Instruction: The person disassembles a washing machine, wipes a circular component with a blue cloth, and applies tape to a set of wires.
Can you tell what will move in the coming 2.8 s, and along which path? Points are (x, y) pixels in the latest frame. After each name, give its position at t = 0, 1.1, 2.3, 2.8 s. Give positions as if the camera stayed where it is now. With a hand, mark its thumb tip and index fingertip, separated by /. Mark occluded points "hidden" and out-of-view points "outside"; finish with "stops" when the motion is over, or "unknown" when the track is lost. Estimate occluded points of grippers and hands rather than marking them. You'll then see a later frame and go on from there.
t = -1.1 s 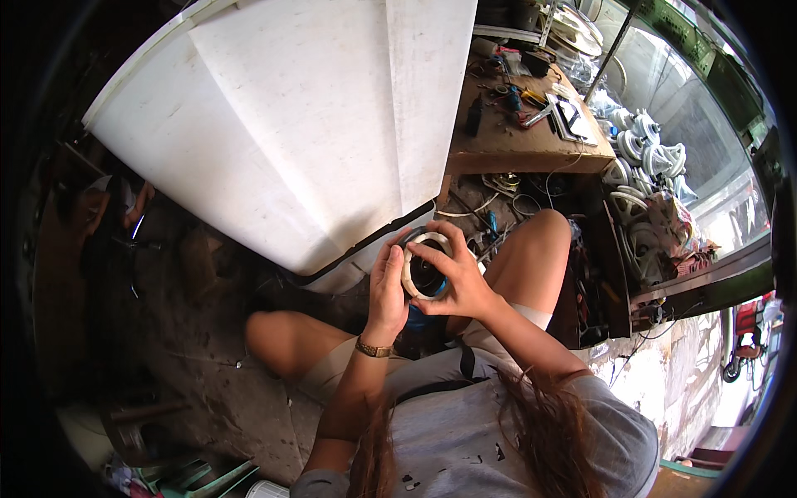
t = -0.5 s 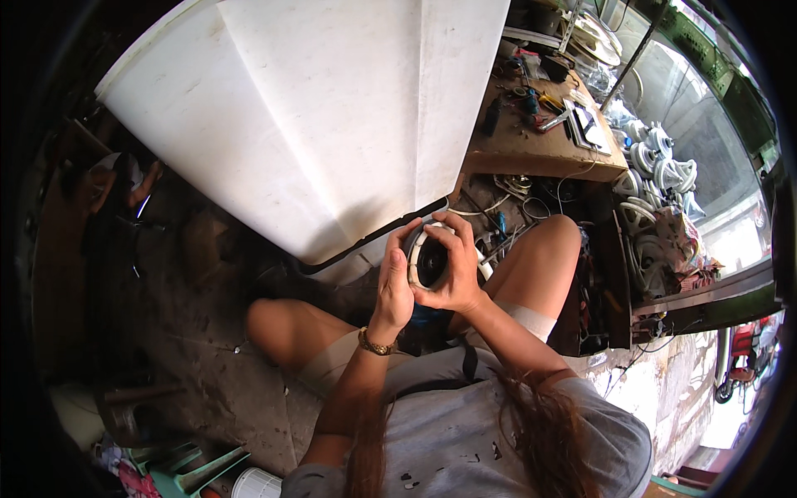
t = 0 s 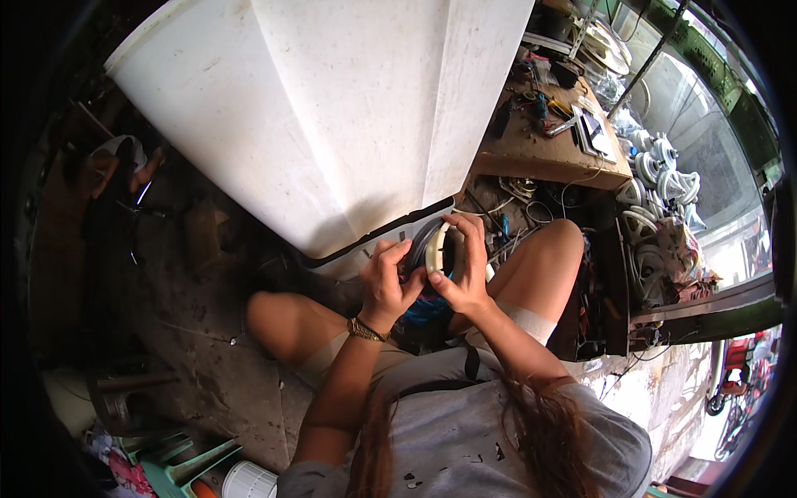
cream plastic ring: (443, 253) (435, 253) (445, 240) (454, 238)
dark round rubber seal: (421, 249) (430, 255) (437, 241) (451, 241)
left hand: (427, 264)/(406, 243) (411, 245)/(411, 235) (426, 250)/(411, 249) (436, 252)/(427, 243)
right hand: (426, 275)/(449, 219) (422, 281)/(426, 225) (424, 253)/(454, 213) (435, 252)/(456, 214)

